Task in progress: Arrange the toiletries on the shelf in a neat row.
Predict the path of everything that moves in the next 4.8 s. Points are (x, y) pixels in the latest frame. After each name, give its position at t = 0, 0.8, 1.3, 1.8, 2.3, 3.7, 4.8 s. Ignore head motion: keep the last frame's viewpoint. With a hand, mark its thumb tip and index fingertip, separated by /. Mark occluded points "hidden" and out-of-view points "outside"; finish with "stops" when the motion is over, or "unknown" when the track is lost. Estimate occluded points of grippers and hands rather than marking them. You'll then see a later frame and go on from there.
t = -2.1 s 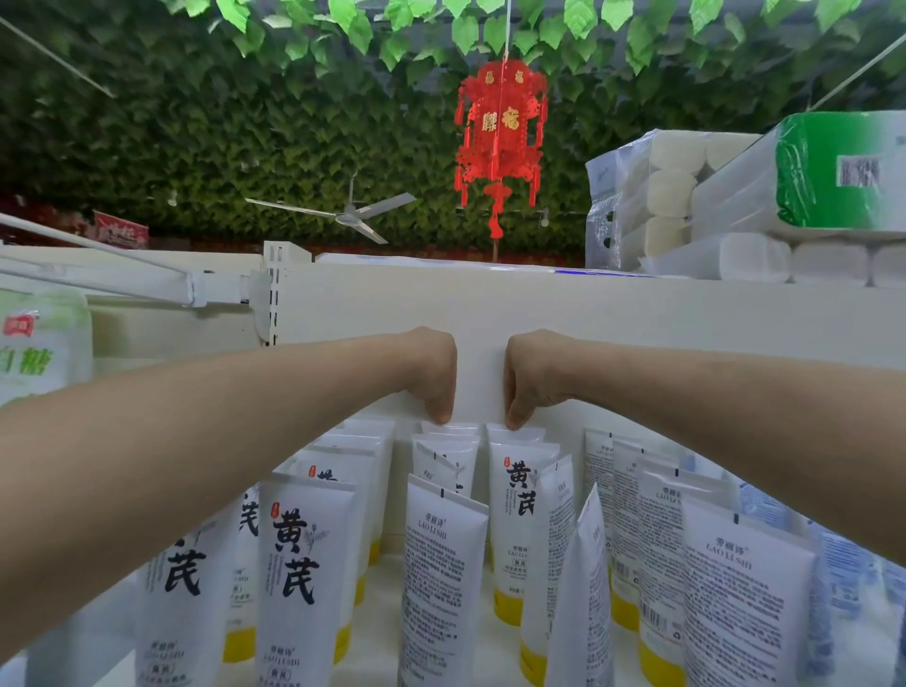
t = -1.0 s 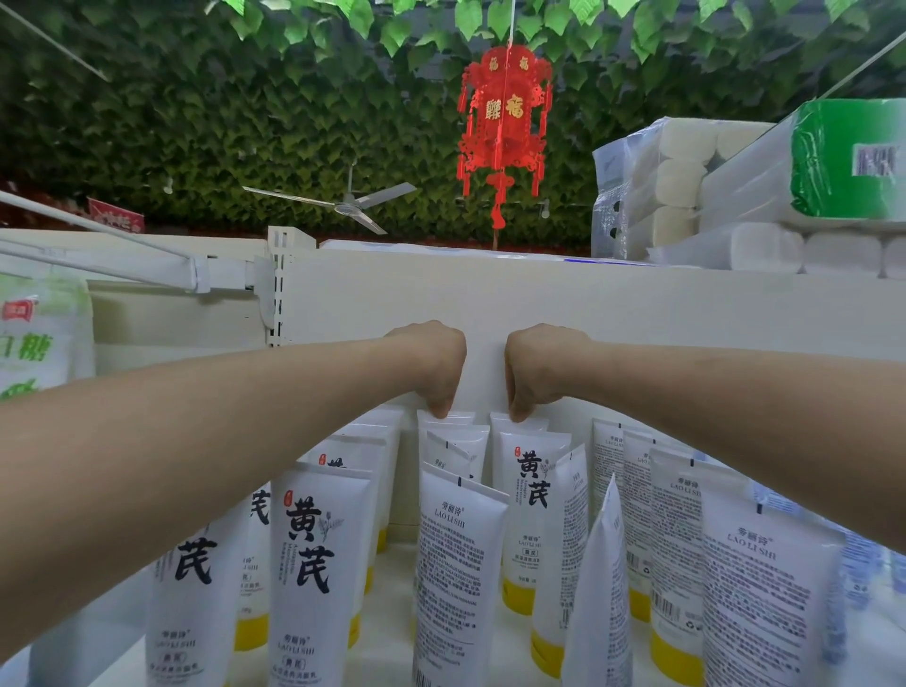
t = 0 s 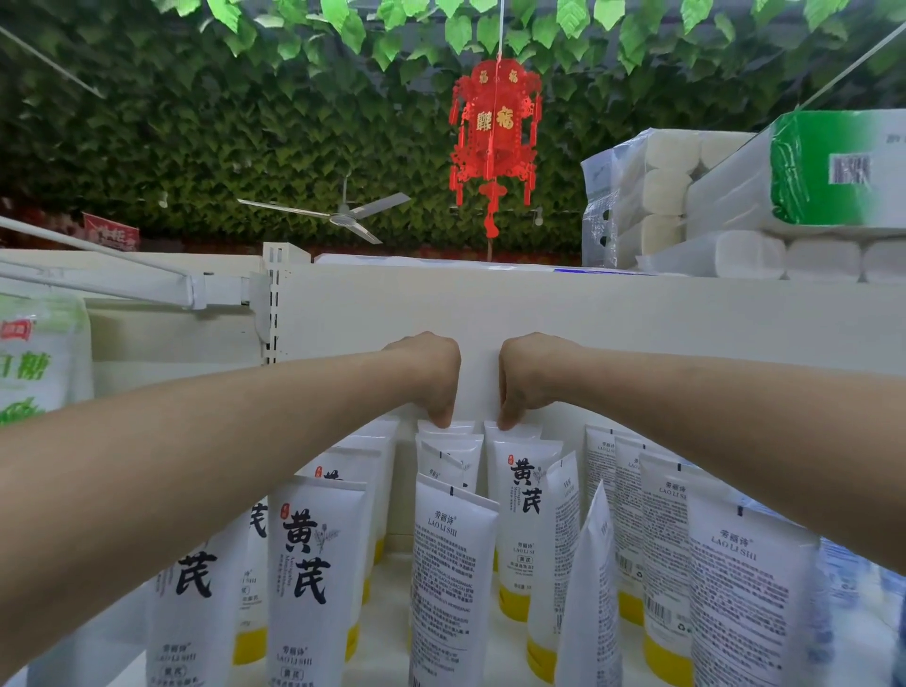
white tube with yellow cap: (443, 467) (440, 462) (439, 459) (457, 461) (458, 465) (470, 585) hidden
white tube with yellow cap: (556, 555) (556, 555) (531, 559) (531, 552) (533, 553) (518, 593) hidden
white tube with yellow cap: (452, 589) (452, 589) (452, 589) (452, 589) (452, 589) (416, 596) (442, 613)
white tube with yellow cap: (590, 598) (590, 598) (590, 598) (590, 598) (590, 598) (565, 624) (562, 625)
left hand: (448, 425)/(444, 398) (476, 458)/(426, 457) (450, 454)/(436, 432) (447, 458)/(451, 452) (449, 462)/(450, 453) (443, 498)/(436, 482) (469, 504)/(463, 490)
right hand: (494, 429)/(510, 396) (534, 458)/(584, 463) (533, 470)/(545, 449) (534, 466)/(529, 423) (534, 470)/(532, 421) (549, 518)/(552, 485) (538, 508)/(539, 479)

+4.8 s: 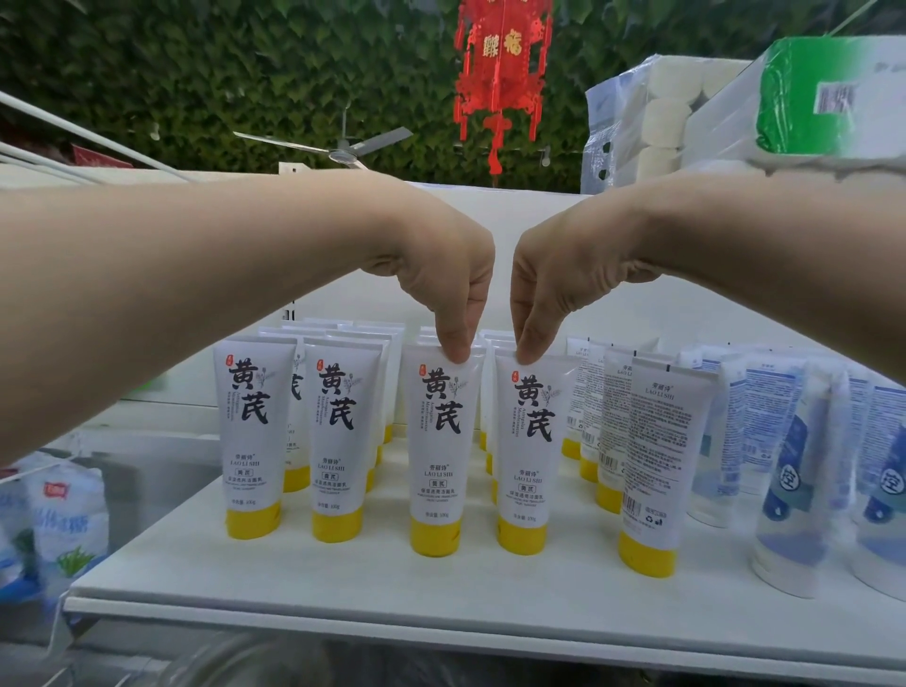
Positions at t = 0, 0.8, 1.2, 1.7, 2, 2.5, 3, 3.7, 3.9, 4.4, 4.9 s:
white and blue cleanser tube: hidden hidden hidden hidden hidden hidden hidden (662, 347) (662, 347) (662, 347) (654, 381)
left hand: (462, 362)/(457, 350) (461, 370)/(447, 358) (459, 368)/(448, 351) (458, 367)/(447, 351) (470, 359)/(454, 345) (575, 275)/(522, 290) (653, 270)/(593, 293) (642, 302)/(605, 333) (639, 305)/(599, 338) (616, 309)/(597, 318) (591, 341)/(572, 323)
right hand: (515, 365)/(517, 346) (518, 373)/(522, 353) (518, 376)/(520, 357) (519, 377)/(522, 358) (520, 358)/(522, 347) (602, 264)/(638, 293) (715, 267)/(736, 294) (645, 291)/(657, 337) (638, 297)/(653, 342) (636, 307)/(656, 322) (651, 339)/(640, 313)

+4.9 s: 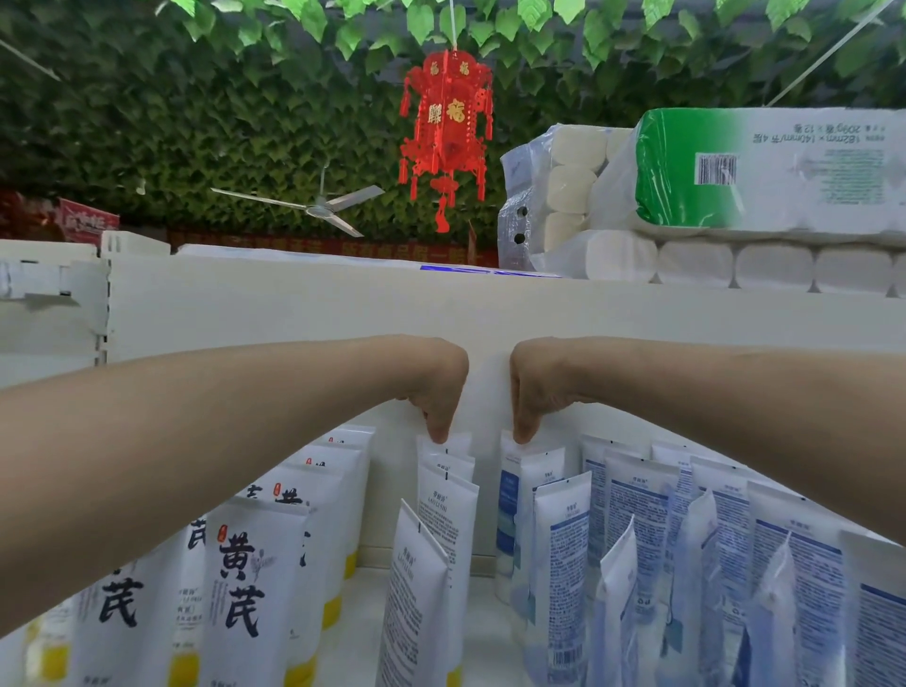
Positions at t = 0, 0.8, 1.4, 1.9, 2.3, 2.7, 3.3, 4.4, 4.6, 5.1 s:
white tube with yellow cap: (443, 445) (433, 444) (430, 446) (427, 455) (427, 455) hidden hidden hidden hidden hidden
white tube with yellow cap: (450, 465) (450, 465) (450, 465) (450, 465) (450, 466) (440, 460) (432, 459) (443, 462) hidden hidden
white and blue cleanser tube: (510, 496) (508, 500) (501, 502) (505, 527) (505, 527) (505, 527) hidden hidden hidden hidden
white and blue cleanser tube: (532, 489) (532, 489) (532, 489) (532, 489) (528, 521) (513, 540) (510, 540) (510, 557) stops
white and blue cleanser tube: (561, 571) (561, 571) (561, 571) (561, 571) (561, 571) (561, 571) (561, 571) (561, 571) (561, 571) (530, 573)
left hand: (449, 438)/(438, 412) (444, 430)/(442, 414) (443, 434)/(442, 412) (479, 411)/(425, 421) (478, 454)/(431, 457) (444, 456)/(433, 430) (435, 449)/(436, 436) (469, 436)/(417, 442) (485, 461)/(414, 467) (448, 482)/(425, 450)
right hand: (515, 437)/(516, 401) (502, 436)/(514, 399) (496, 434)/(507, 403) (504, 426)/(550, 431) (509, 454)/(540, 457) (517, 457)/(517, 422) (509, 451)/(507, 416) (494, 438)/(532, 440) (514, 465)/(571, 468) (531, 483)/(539, 451)

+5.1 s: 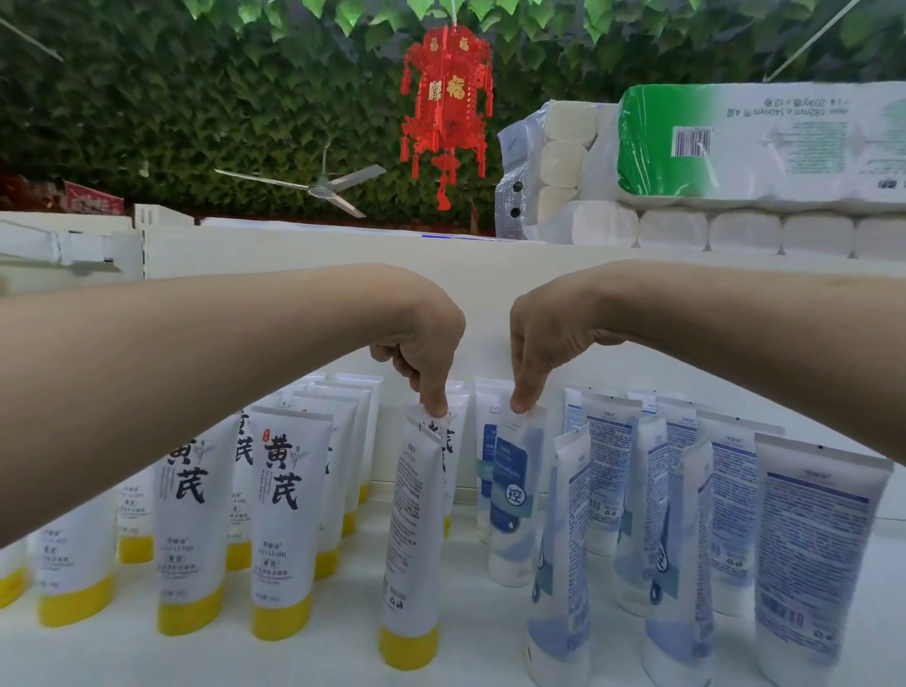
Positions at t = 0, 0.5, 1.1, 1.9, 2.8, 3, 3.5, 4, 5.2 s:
white tube with yellow cap: (450, 460) (446, 455) (448, 455) (451, 460) (454, 485) (454, 485) hidden hidden hidden
white and blue cleanser tube: (563, 555) (563, 555) (563, 555) (563, 555) (563, 555) (563, 555) (556, 542) (520, 520) (526, 524)
left hand: (445, 411)/(426, 389) (446, 404)/(446, 397) (449, 402)/(449, 395) (448, 408)/(448, 399) (476, 383)/(422, 384) (467, 396)/(402, 403) (465, 436)/(410, 433) (430, 437)/(422, 427) (422, 431)/(415, 420)
right hand: (513, 410)/(523, 388) (504, 408)/(507, 384) (512, 407)/(512, 383) (509, 408)/(510, 386) (495, 393)/(542, 397) (514, 408)/(570, 412) (524, 448)/(587, 457) (529, 438)/(535, 402) (515, 428)/(527, 390)

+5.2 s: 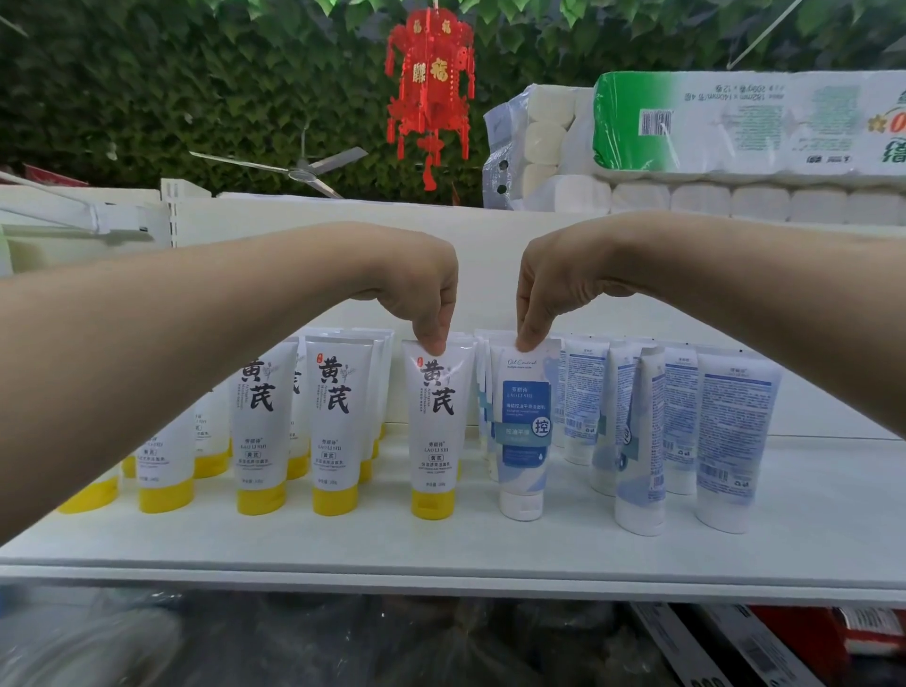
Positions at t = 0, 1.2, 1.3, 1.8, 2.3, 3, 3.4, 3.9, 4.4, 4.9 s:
left hand: (444, 351)/(440, 340) (442, 351)/(435, 339) (442, 350)/(434, 341) (478, 295)/(445, 297) (577, 271)/(522, 294) (612, 296)/(568, 316) (610, 312)/(578, 335) (594, 313)/(580, 337) (588, 335)/(563, 333) (572, 335)/(560, 326)
right hand: (516, 348)/(523, 324) (515, 346)/(520, 331) (511, 344)/(520, 329) (511, 311)/(534, 310) (628, 258)/(657, 287) (630, 290)/(648, 319) (602, 303)/(620, 338) (598, 296)/(619, 340) (632, 334)/(621, 327) (610, 340)/(608, 329)

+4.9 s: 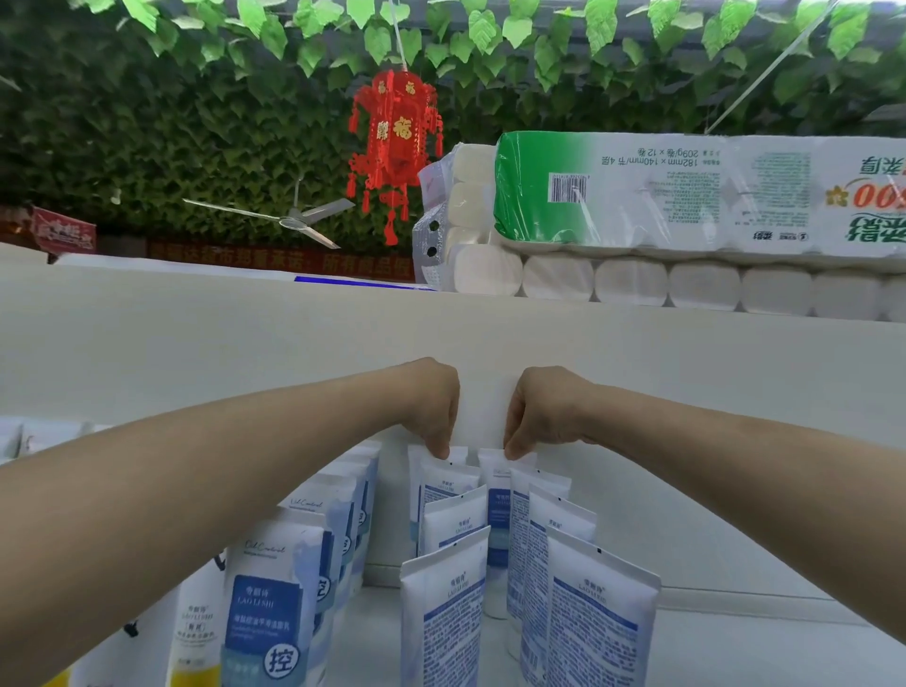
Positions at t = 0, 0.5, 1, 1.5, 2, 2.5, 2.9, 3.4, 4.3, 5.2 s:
white and blue cleanser tube: (497, 510) (497, 511) (497, 512) (498, 534) (498, 534) (498, 534) (498, 534) (498, 534) (498, 534) hidden
white and blue cleanser tube: (520, 535) (520, 535) (520, 535) (520, 535) (520, 535) (509, 549) (512, 548) (509, 551) stops
left hand: (452, 447)/(445, 431) (455, 449)/(446, 435) (458, 453)/(451, 438) (485, 439)/(442, 440) (475, 457)/(430, 457) (458, 469)/(443, 446) (455, 473)/(445, 454) (464, 467)/(455, 453) (476, 464)/(469, 453) (495, 471)/(469, 487)
right hand: (504, 455)/(509, 436) (506, 455)/(515, 433) (498, 452)/(515, 428) (498, 424)/(519, 449) (500, 435)/(521, 467) (539, 473)/(523, 467) (519, 474)/(520, 462) (515, 474)/(530, 463) (508, 445)/(523, 442) (537, 470)/(546, 497)

